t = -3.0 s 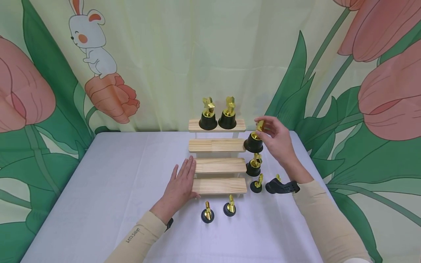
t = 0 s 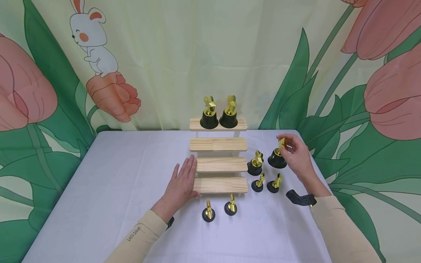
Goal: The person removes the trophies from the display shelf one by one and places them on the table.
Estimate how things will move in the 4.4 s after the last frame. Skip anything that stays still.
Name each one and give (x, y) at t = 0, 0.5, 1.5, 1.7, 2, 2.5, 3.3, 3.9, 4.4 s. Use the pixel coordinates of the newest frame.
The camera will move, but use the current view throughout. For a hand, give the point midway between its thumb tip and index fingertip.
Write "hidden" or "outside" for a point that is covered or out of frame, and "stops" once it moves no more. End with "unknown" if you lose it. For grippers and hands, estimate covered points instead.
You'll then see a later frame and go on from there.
gold star trophy with black base: (278, 155) (276, 159) (274, 163) (273, 164) stops
right hand: (281, 141) (279, 145) (279, 153) (279, 154) (278, 155) (278, 156) (278, 157) (279, 156) (280, 153)

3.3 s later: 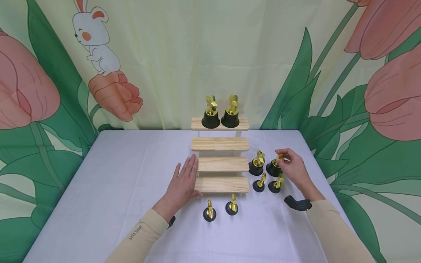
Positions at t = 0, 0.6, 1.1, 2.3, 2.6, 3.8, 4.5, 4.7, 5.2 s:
right hand: (280, 157) (280, 156) (281, 153) (267, 128) (263, 123) (247, 105) (237, 97) stops

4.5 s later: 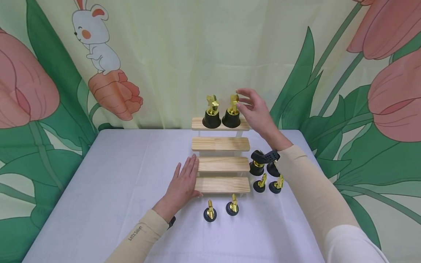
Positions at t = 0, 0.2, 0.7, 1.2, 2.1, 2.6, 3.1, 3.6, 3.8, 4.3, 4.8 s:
gold star trophy with black base: (232, 113) (232, 113) (231, 113) (233, 114) (238, 115) (243, 116) (248, 117) (255, 119) (257, 121) (265, 125) (272, 128)
right hand: (239, 97) (237, 97) (237, 99) (239, 100) (244, 99) (251, 99) (257, 100) (265, 102) (268, 104) (276, 108) (284, 113)

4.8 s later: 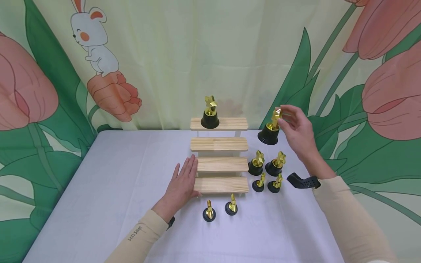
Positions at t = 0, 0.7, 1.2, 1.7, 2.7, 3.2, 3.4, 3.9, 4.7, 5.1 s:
gold star trophy with black base: (270, 128) (280, 133) (287, 136) (298, 139) (304, 152) (302, 158) (301, 161) (296, 168) (293, 171) (293, 172)
right hand: (282, 112) (293, 117) (300, 120) (312, 123) (318, 136) (316, 143) (314, 145) (306, 153) (302, 158) (303, 160)

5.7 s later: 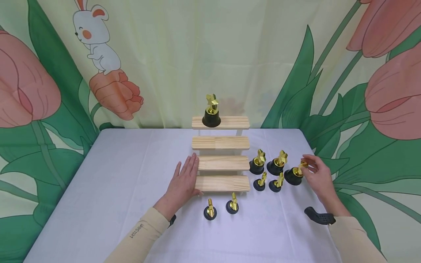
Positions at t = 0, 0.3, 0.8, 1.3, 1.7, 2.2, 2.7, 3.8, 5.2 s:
right hand: (306, 161) (307, 159) (308, 150) (304, 144) (297, 139) (288, 134) (277, 126) (254, 113) (223, 102)

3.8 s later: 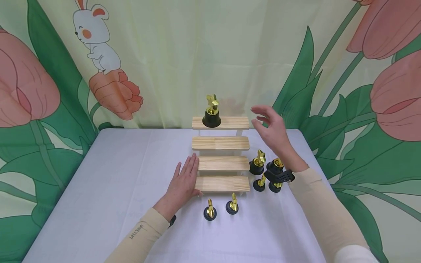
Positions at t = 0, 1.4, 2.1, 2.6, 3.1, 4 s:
gold star trophy with black base: (212, 113) (212, 113) (212, 113) (211, 112) (212, 113) (222, 115)
right hand: (254, 113) (223, 103) (217, 96) (214, 96) (216, 97) (224, 97)

